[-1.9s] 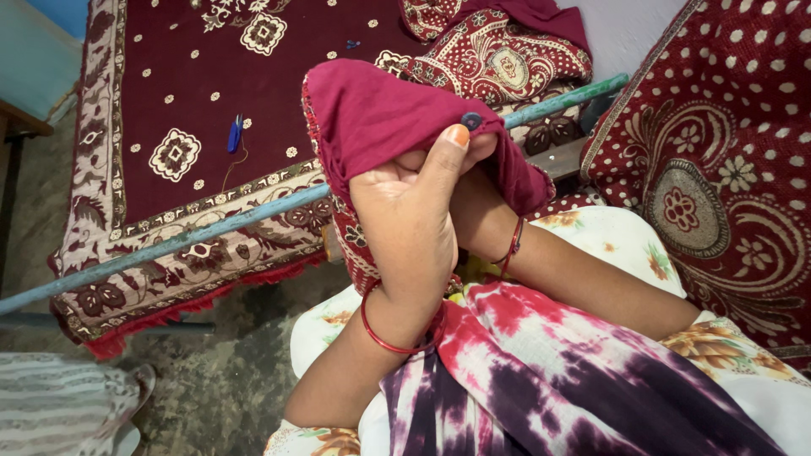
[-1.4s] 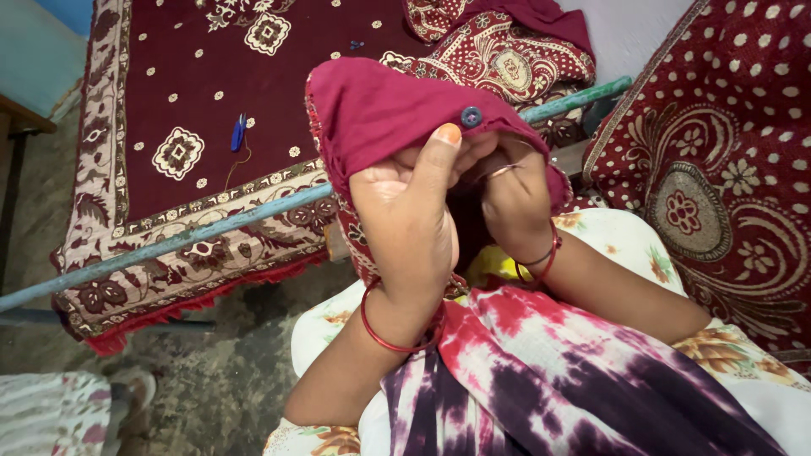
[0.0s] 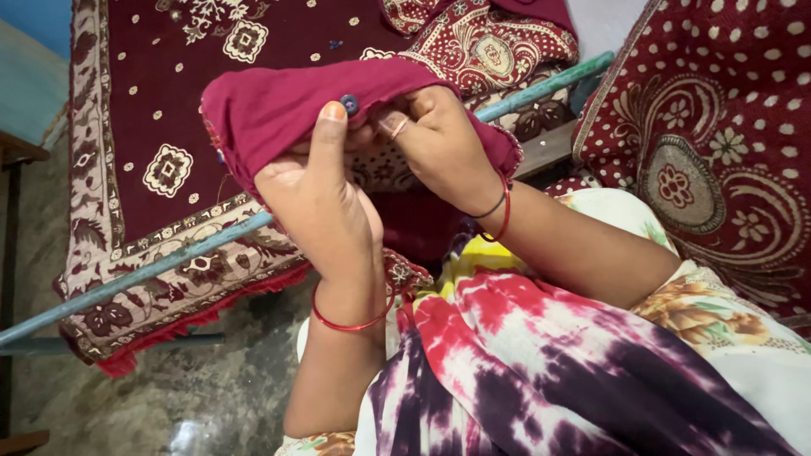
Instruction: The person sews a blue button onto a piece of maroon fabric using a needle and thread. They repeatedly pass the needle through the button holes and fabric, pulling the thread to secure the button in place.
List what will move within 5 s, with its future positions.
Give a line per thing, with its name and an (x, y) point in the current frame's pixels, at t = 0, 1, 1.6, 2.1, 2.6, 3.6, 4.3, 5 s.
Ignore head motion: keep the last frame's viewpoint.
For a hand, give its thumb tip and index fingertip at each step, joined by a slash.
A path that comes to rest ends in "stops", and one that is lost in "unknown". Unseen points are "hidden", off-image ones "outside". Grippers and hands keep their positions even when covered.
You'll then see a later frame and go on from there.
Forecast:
blue button: (348, 104) (355, 115) (356, 117) (359, 117) (362, 117) (365, 117) stops
left hand: (335, 107)/(318, 96) (339, 112)/(326, 105) (338, 114)/(330, 104) (342, 116)/(335, 108) (344, 113)/(336, 107) (349, 113)/(338, 101) (352, 117)/(337, 104) (351, 117)/(343, 107)
right hand: (377, 115)/(357, 109) (379, 129)/(365, 110) (383, 125)/(373, 105) (387, 123)/(376, 107) (391, 120)/(375, 105) stops

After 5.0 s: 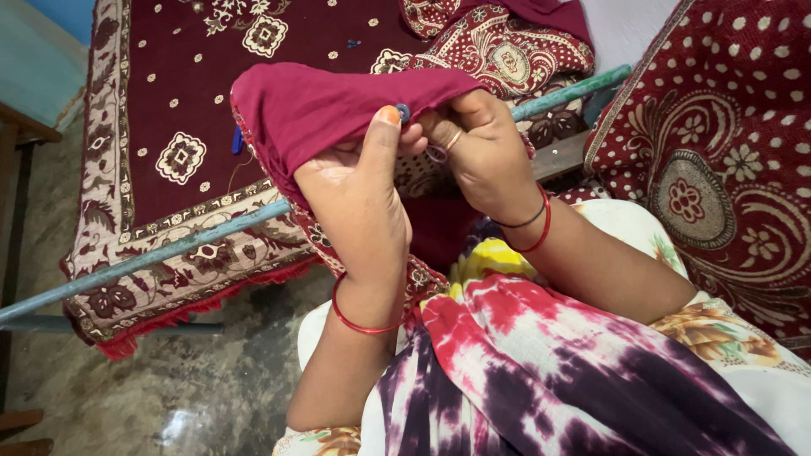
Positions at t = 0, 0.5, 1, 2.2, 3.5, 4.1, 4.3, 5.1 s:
maroon fabric piece: (348, 101) (348, 103) (351, 103) (359, 104) (368, 105) (354, 107) (350, 111) (346, 114)
blue button: (402, 113) (400, 113) (404, 113) (414, 119) (423, 122) (405, 112) (403, 110) (414, 117)
left hand: (385, 110)/(377, 99) (380, 113)/(372, 100) (386, 111)/(378, 103) (396, 119)/(385, 108) (410, 120)/(402, 110) (394, 116)/(389, 112) (390, 117)/(381, 113) (409, 122)/(403, 123)
right hand: (425, 119)/(408, 102) (424, 119)/(409, 103) (428, 121)/(413, 105) (437, 123)/(424, 108) (442, 120)/(434, 103) (440, 137)/(420, 117) (491, 108)/(487, 117) (421, 126)/(424, 120)

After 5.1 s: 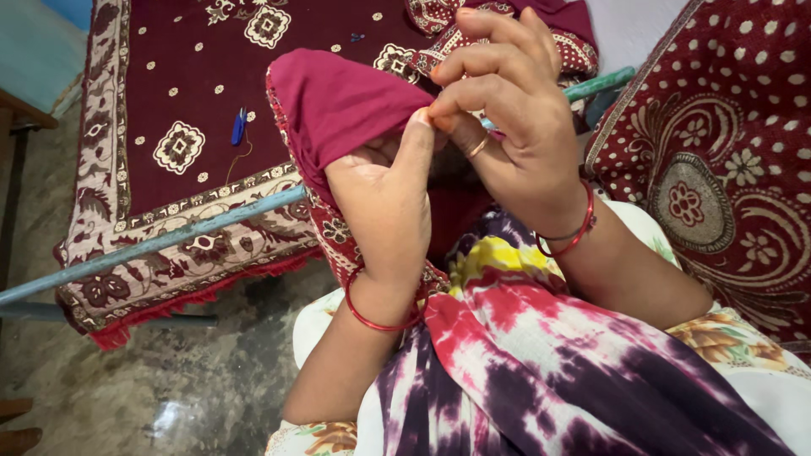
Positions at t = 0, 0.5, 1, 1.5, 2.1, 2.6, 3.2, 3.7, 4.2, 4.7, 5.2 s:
right hand: (437, 119)/(441, 112) (501, 112)/(503, 101) (447, 133)/(453, 100) (532, 52)/(530, 59) (445, 116)/(455, 107) (511, 62)/(520, 49) (456, 113)/(468, 113) (496, 99)/(487, 60) (473, 109)/(474, 100) (468, 115)/(459, 106) (466, 119)/(457, 106)

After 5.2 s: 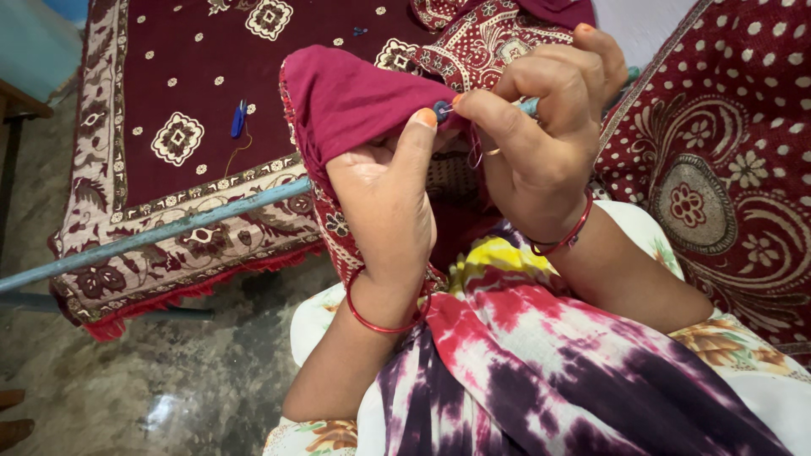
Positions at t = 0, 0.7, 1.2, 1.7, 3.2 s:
maroon fabric piece: (370, 101) (370, 100) (355, 99) (293, 92) (302, 116)
blue button: (441, 110) (443, 106) (418, 101) hidden hidden
left hand: (429, 118)/(419, 115) (433, 113)/(418, 112) (407, 105)/(387, 102) (348, 78)/(349, 92) (345, 132)/(366, 179)
right hand: (470, 115)/(462, 101) (473, 111)/(485, 94) (433, 103)/(447, 101) (360, 75)/(371, 64) (361, 132)/(350, 73)

